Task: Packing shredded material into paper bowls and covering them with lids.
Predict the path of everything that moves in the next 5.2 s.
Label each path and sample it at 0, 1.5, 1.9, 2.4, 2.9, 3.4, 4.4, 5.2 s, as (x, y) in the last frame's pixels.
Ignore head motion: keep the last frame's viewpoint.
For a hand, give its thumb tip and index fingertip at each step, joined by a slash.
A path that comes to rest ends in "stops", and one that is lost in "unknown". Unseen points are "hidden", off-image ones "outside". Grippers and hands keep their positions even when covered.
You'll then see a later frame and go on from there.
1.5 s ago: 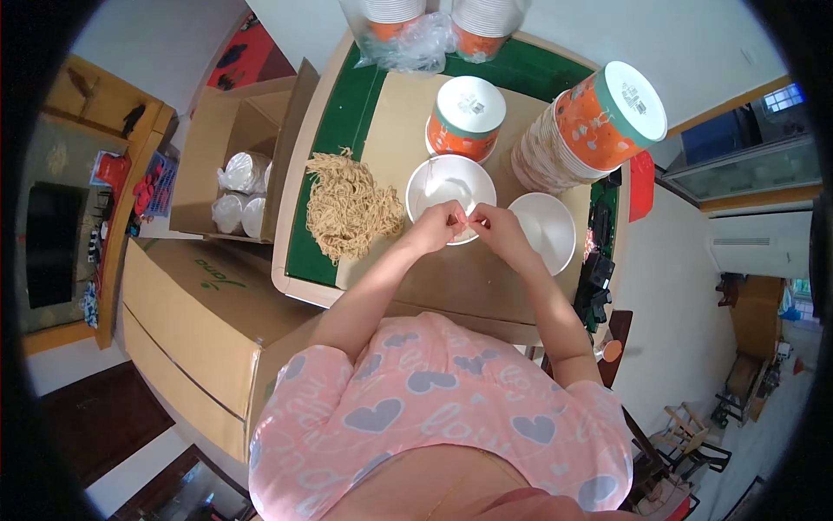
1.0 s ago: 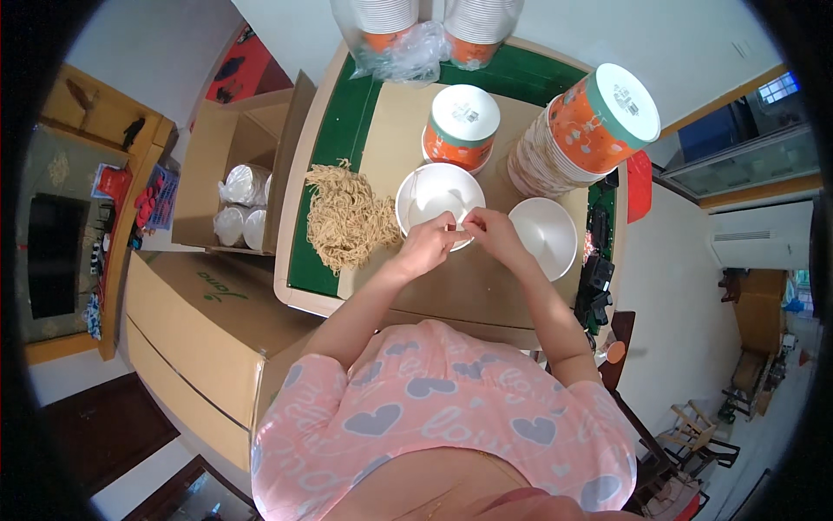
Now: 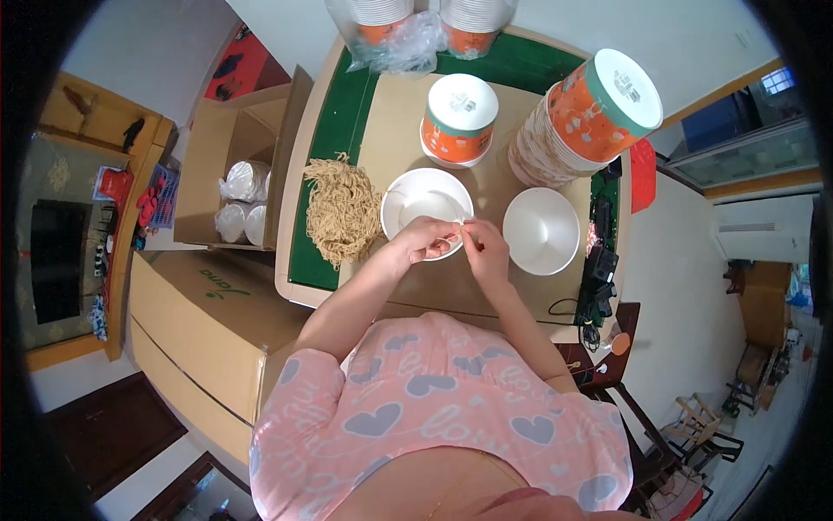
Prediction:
orange paper bowl with white inside: (427, 211) (429, 213) (430, 213) (432, 213) (434, 215) (435, 216) (428, 218) (430, 250)
piece of tan twine: (461, 228) (459, 230) (458, 230) (453, 231) (454, 232) (456, 233) (472, 246) hidden
left hand: (456, 227)/(457, 234) (453, 234)/(454, 232) (454, 233)/(456, 230) (448, 232)/(448, 230) (447, 234)/(447, 231) (449, 233)/(449, 231) (467, 256)/(467, 255) (391, 234)/(388, 234)
right hand: (464, 235)/(466, 230) (462, 234)/(468, 232) (463, 237)/(469, 231) (461, 237)/(463, 233) (461, 238)/(466, 233) (464, 238)/(467, 234) (473, 250)/(474, 244) (462, 235)/(462, 234)

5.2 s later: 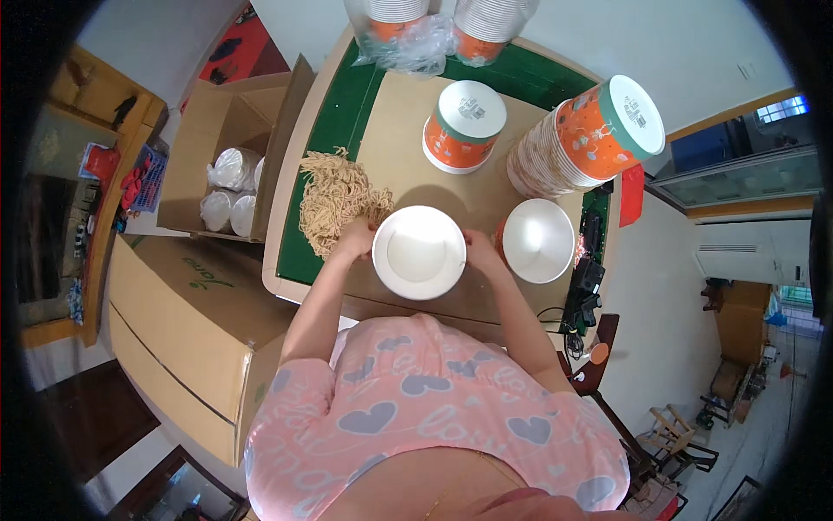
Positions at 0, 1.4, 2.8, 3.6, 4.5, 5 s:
orange paper bowl with white inside: (419, 253) (610, 123) stops
piece of tan twine: hidden hidden (335, 164) (388, 197) (425, 276) (456, 278)
left hand: (383, 235)/(379, 236) (409, 247)/(415, 235) (329, 145)/(329, 147) (355, 206)/(355, 202) (407, 235)/(417, 238) (447, 280)/(450, 276)
right hand: (452, 240)/(452, 238) (600, 213)/(605, 202) (526, 232)/(527, 220) (428, 201)/(425, 197) (442, 314)/(440, 311) (454, 296)/(457, 271)

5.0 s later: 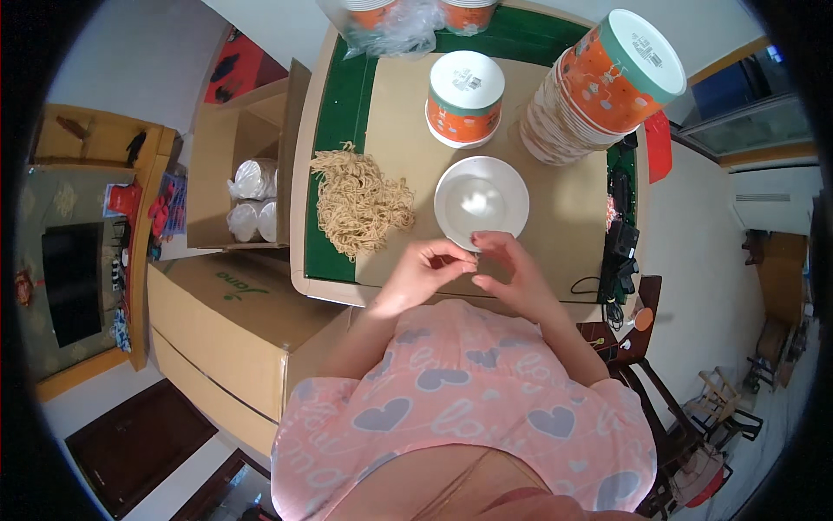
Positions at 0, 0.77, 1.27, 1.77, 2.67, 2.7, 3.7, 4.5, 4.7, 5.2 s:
orange paper bowl with white inside: (482, 203) (477, 186) (459, 206) (463, 203) (464, 202) (465, 202) (460, 198) (452, 197) (455, 197) (449, 201)
piece of tan twine: (476, 259) (573, 216) (484, 215) (475, 219) (474, 221) (475, 221) (477, 214) (478, 213) (482, 214) (486, 217)
left hand: (466, 262)/(470, 258) (466, 230)/(476, 220) (452, 219)/(460, 201) (466, 224)/(470, 213) (466, 225)/(467, 218) (467, 226)/(467, 218) (468, 215)/(467, 206) (465, 228)/(477, 205) (466, 229)/(479, 206) (478, 221)/(486, 211)
right hand: (477, 278)/(478, 252) (703, 290)/(706, 289) (482, 221)/(486, 218) (475, 222)/(474, 220) (478, 224)/(479, 222) (478, 224)/(479, 222) (479, 220)/(482, 218) (488, 216)/(493, 211) (490, 217)/(495, 212) (489, 223)/(494, 220)

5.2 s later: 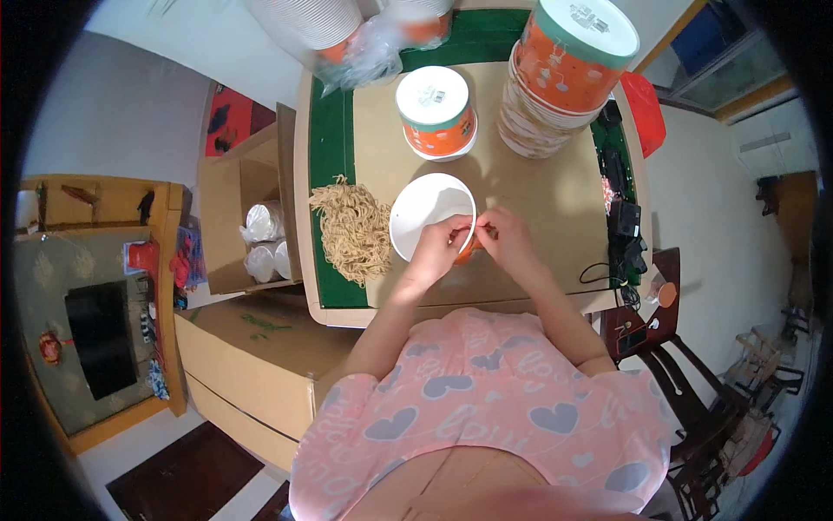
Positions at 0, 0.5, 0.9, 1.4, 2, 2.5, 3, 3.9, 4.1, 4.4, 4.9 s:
orange paper bowl with white inside: (435, 218) (444, 222) (445, 223) (447, 222) (447, 222) (452, 231) (442, 228) (445, 230) (447, 225) stops
piece of tan twine: (474, 225) (484, 237) (480, 232) (480, 227) (488, 233) (483, 244) (492, 235) (488, 241) stops
left hand: (467, 231)/(473, 220) (468, 229)/(473, 227) (477, 232)/(478, 229) (473, 226)/(470, 213) (481, 229)/(486, 236) (491, 239)/(479, 246) (491, 236)/(490, 235) (485, 247)/(483, 244) stops
right hand: (478, 230)/(482, 227) (496, 235)/(496, 226) (484, 237)/(479, 214) (484, 234)/(486, 213) (496, 233)/(494, 228) (487, 247)/(487, 238) (498, 239)/(506, 227) (494, 246)/(494, 216) (492, 246)/(492, 217) (494, 244)/(496, 214) (496, 243)/(499, 213)

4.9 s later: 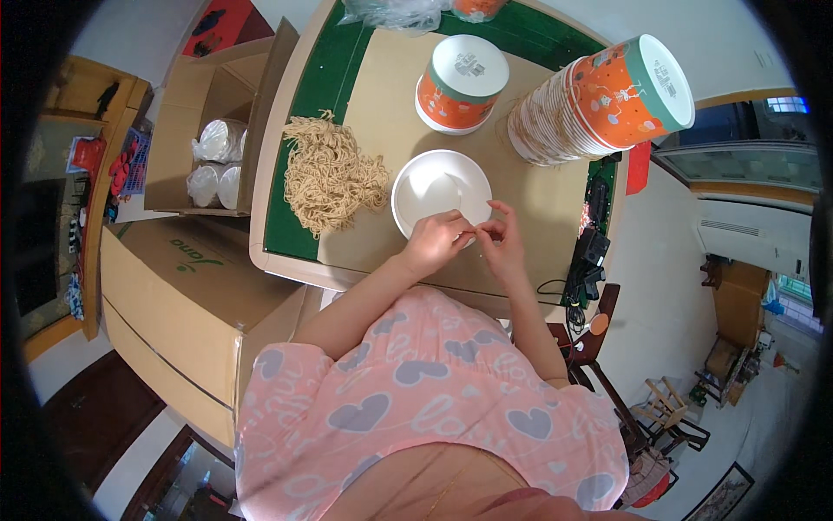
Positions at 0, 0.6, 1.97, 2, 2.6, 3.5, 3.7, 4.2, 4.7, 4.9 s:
orange paper bowl with white inside: (441, 198) (436, 199) (431, 202) (430, 202) (431, 202) (444, 199) (447, 185) (448, 168) stops
piece of tan twine: (475, 229) (465, 227) (461, 222) (461, 222) (459, 218) (458, 224) (452, 211) (451, 179) (452, 183) (443, 186)
left hand: (469, 235)/(469, 231) (458, 222)/(459, 221) (456, 226)/(458, 220) (455, 225)/(456, 220) (451, 221)/(452, 219) (416, 233)/(415, 229) (405, 247)/(406, 243) (405, 203)/(407, 202) (434, 225)/(441, 224) (425, 237)/(428, 241)
right hand: (478, 232)/(490, 204) (473, 235)/(477, 226) (467, 230)/(472, 225) (467, 230)/(472, 225) (466, 230)/(470, 224) (495, 220)/(494, 216) (503, 186)/(501, 180) (468, 218)/(461, 208) (446, 250)/(441, 245) (465, 238)/(459, 234)

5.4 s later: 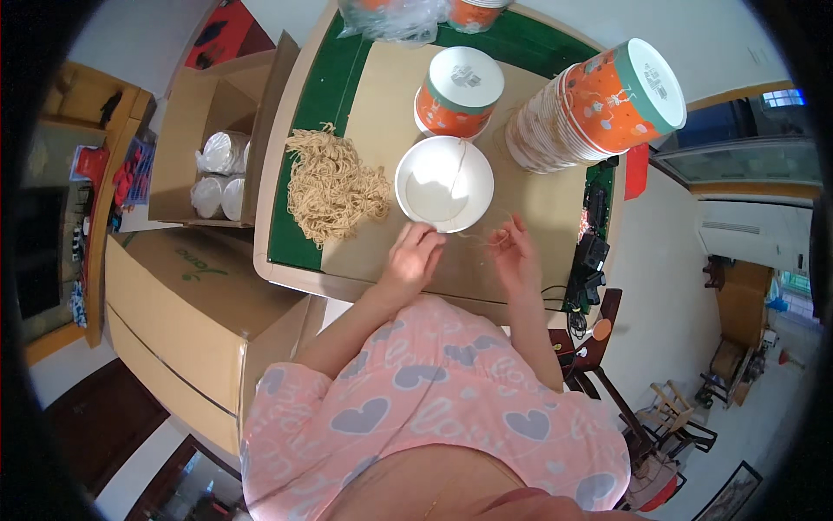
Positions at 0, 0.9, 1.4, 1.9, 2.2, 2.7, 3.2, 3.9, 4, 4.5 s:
orange paper bowl with white inside: (444, 184) (441, 180) (449, 193) (478, 212) (478, 205) (456, 186) (441, 190) (444, 199) (445, 199) (439, 196)
piece of tan twine: (452, 195) (462, 225) (464, 215) (432, 246) (440, 212) (473, 210) (459, 207) (474, 222) (463, 213) (467, 217)
left hand: (439, 246)/(442, 239) (447, 208)/(453, 199) (449, 221)/(461, 207) (457, 200)/(463, 191) (460, 208)/(464, 193) (461, 218)/(471, 201) (470, 219)/(478, 213) (476, 230)/(476, 228) (476, 233)/(476, 229) (460, 223)/(462, 217)
right hand: (516, 228)/(515, 216) (484, 227)/(481, 222) (472, 228)/(472, 223) (402, 302)/(400, 297) (425, 248)/(429, 237) (479, 219)/(482, 219) (482, 225)/(484, 224) (487, 236)/(484, 234) (486, 236)/(484, 233) (477, 224)/(479, 218)

